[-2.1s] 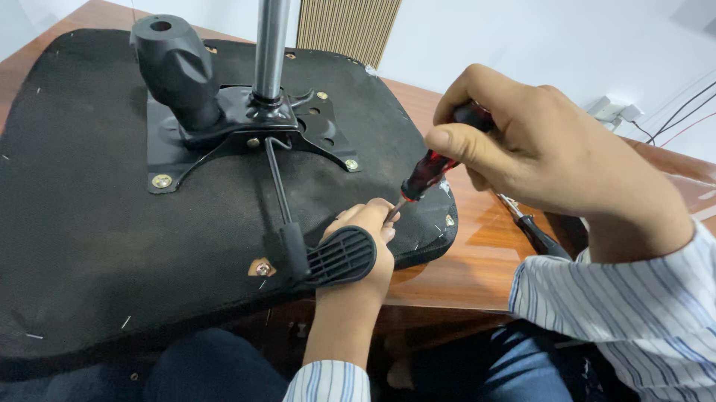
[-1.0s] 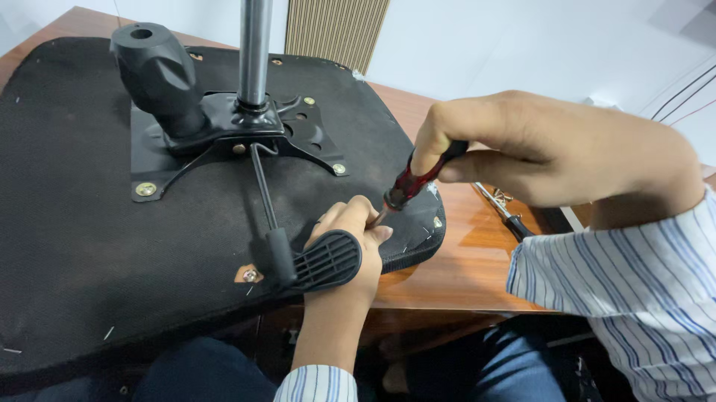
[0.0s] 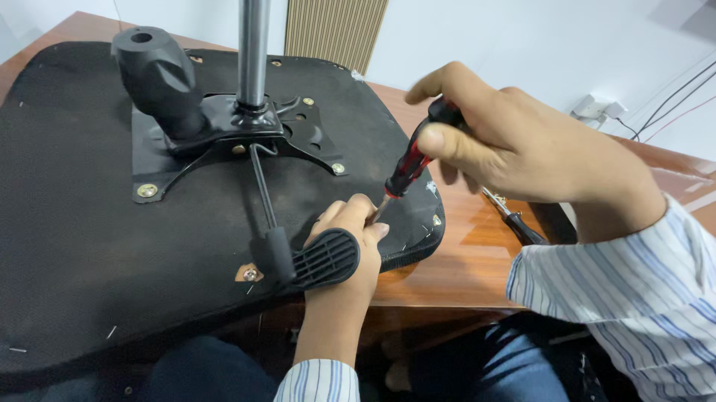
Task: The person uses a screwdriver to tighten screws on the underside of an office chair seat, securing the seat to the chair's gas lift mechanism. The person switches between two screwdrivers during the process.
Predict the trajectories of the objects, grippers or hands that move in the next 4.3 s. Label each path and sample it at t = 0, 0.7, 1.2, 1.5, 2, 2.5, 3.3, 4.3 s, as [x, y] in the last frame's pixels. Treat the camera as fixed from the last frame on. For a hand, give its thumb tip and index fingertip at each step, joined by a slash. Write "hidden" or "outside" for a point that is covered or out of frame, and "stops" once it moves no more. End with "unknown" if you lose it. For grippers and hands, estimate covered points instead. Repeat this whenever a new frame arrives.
left hand: [381, 225]/[374, 221] [355, 229]/[370, 193] [380, 222]/[379, 211] [379, 219]/[380, 211] [376, 219]/[382, 211] [378, 221]/[383, 212] [380, 224]/[376, 221] [423, 180]/[394, 163]
right hand: [424, 129]/[418, 114] [433, 120]/[418, 117] [422, 143]/[406, 131] [409, 115]/[429, 116] [407, 154]/[394, 119] [423, 159]/[416, 144] [433, 176]/[422, 165] [435, 166]/[407, 132]

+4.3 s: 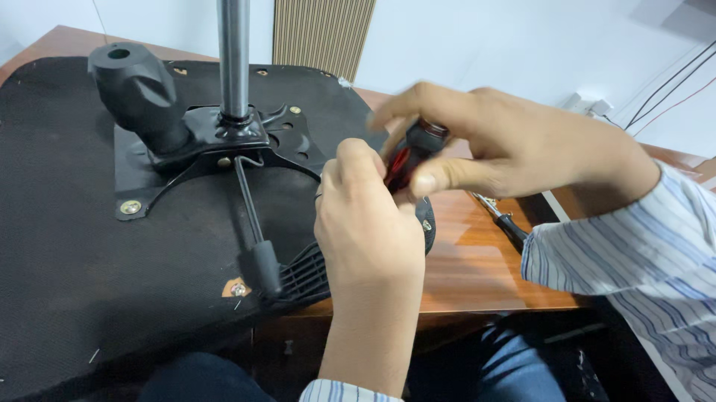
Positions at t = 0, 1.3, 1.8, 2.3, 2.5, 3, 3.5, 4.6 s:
red and black screwdriver: [403, 165] [384, 177] [388, 181] [399, 124] [389, 163] [396, 164] [392, 171] [393, 186]
left hand: [406, 187]/[376, 171] [396, 195]/[375, 170] [386, 203]/[365, 211] [395, 209]/[364, 171] [402, 247]/[360, 215] [364, 221]/[356, 221] [368, 218]/[354, 222] [374, 214]/[370, 218]
right hand: [415, 175]/[386, 140] [394, 113]/[395, 151] [416, 44]/[414, 130] [376, 148]/[371, 104] [396, 146]/[388, 88] [410, 136]/[392, 97] [408, 144]/[377, 98] [382, 153]/[416, 147]

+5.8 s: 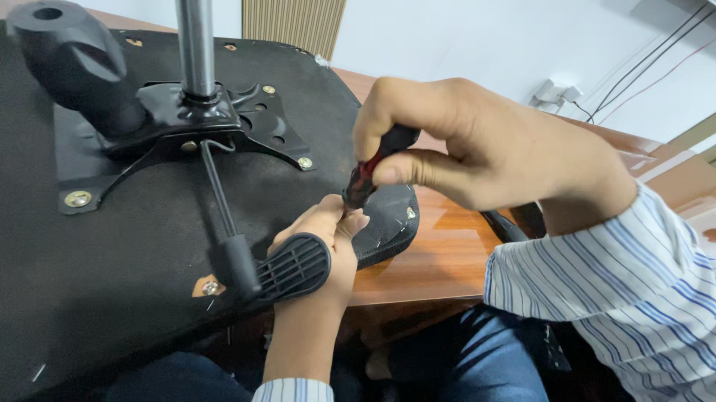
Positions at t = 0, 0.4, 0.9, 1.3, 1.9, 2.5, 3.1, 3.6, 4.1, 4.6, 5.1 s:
red and black screwdriver: [367, 174] [372, 163] [385, 160] [382, 158] [358, 169] [379, 169] [373, 175] [375, 165] [351, 178] [381, 159] [382, 169]
right hand: [374, 183]/[369, 159] [381, 141]/[389, 114] [396, 131]/[387, 93] [423, 118]/[393, 73] [376, 151]/[366, 87] [398, 152]/[392, 103] [390, 159]/[383, 113] [380, 140]/[382, 100] [380, 157]/[366, 138] [413, 130]/[403, 85] [398, 146]/[408, 122]

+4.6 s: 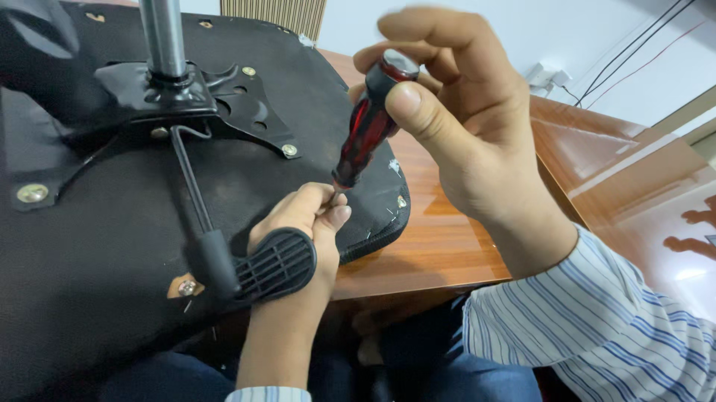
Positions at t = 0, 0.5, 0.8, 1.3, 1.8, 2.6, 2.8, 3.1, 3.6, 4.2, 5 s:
red and black screwdriver: [365, 136] [366, 149] [360, 144] [364, 130] [359, 140] [374, 141] [382, 142] [374, 140] [355, 143] [337, 155] [355, 136]
right hand: [401, 102]/[390, 49] [384, 121]/[395, 94] [391, 115]/[379, 85] [396, 84]/[391, 64] [376, 105]/[380, 61] [395, 106]/[399, 94] [409, 101]/[409, 91] [396, 113]/[380, 88] [351, 115]/[382, 39] [365, 151]/[340, 100] [384, 112]/[370, 60]

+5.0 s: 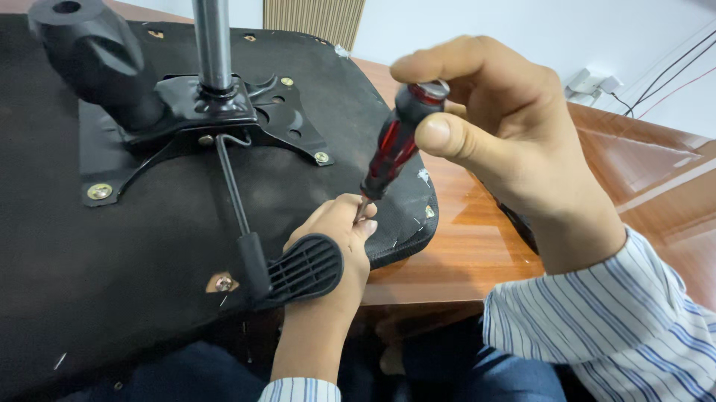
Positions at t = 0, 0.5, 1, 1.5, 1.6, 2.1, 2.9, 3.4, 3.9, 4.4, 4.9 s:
red and black screwdriver: [393, 150] [401, 147] [405, 153] [397, 153] [383, 154] [391, 148] [405, 163] [395, 182] [390, 204] [396, 156] [372, 190]
left hand: [369, 219]/[367, 211] [344, 198]/[344, 177] [362, 215]/[365, 205] [365, 219]/[364, 206] [365, 222]/[362, 209] [369, 216]/[366, 205] [374, 221]/[367, 207] [374, 221]/[368, 211] [379, 226]/[369, 222] [367, 219]/[368, 219] [375, 220]/[373, 221]
right hand: [422, 128]/[410, 79] [449, 101]/[433, 60] [446, 112]/[450, 85] [428, 104]/[443, 88] [435, 117]/[434, 73] [423, 115]/[432, 83] [434, 96]/[431, 102] [443, 102]/[424, 158] [466, 136]/[489, 187] [419, 31]/[420, 85] [445, 115]/[475, 174]

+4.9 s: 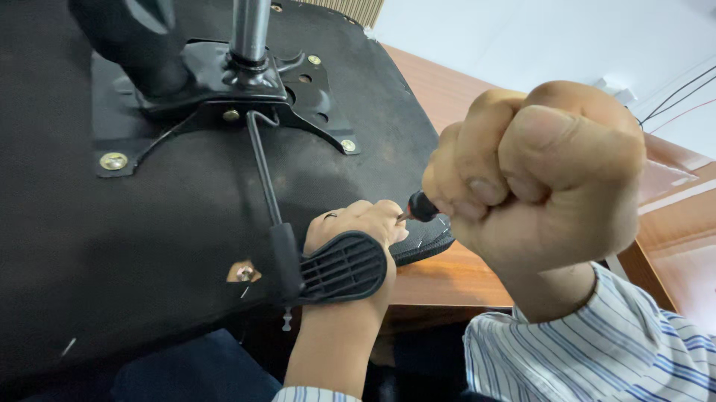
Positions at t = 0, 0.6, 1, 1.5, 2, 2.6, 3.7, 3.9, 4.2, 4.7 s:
red and black screwdriver: [430, 202] [430, 197] [444, 194] [453, 179] [449, 222] [446, 165] [466, 184] [461, 182] [476, 168] [470, 164]
left hand: [401, 226]/[397, 226] [387, 229]/[392, 229] [397, 222]/[401, 222] [387, 221]/[390, 226] [392, 233]/[386, 232] [397, 224]/[389, 226] [405, 222]/[394, 225] [443, 223]/[406, 169] [467, 183]/[462, 154] [463, 178]/[455, 152]
right hand: [530, 134]/[546, 199] [541, 18]/[508, 141] [597, 34]/[553, 130] [506, 38]/[488, 114] [497, 111]/[482, 200] [459, 118]/[458, 92] [496, 145]/[488, 78] [491, 143]/[477, 95] [502, 146]/[475, 111] [483, 159]/[469, 134]

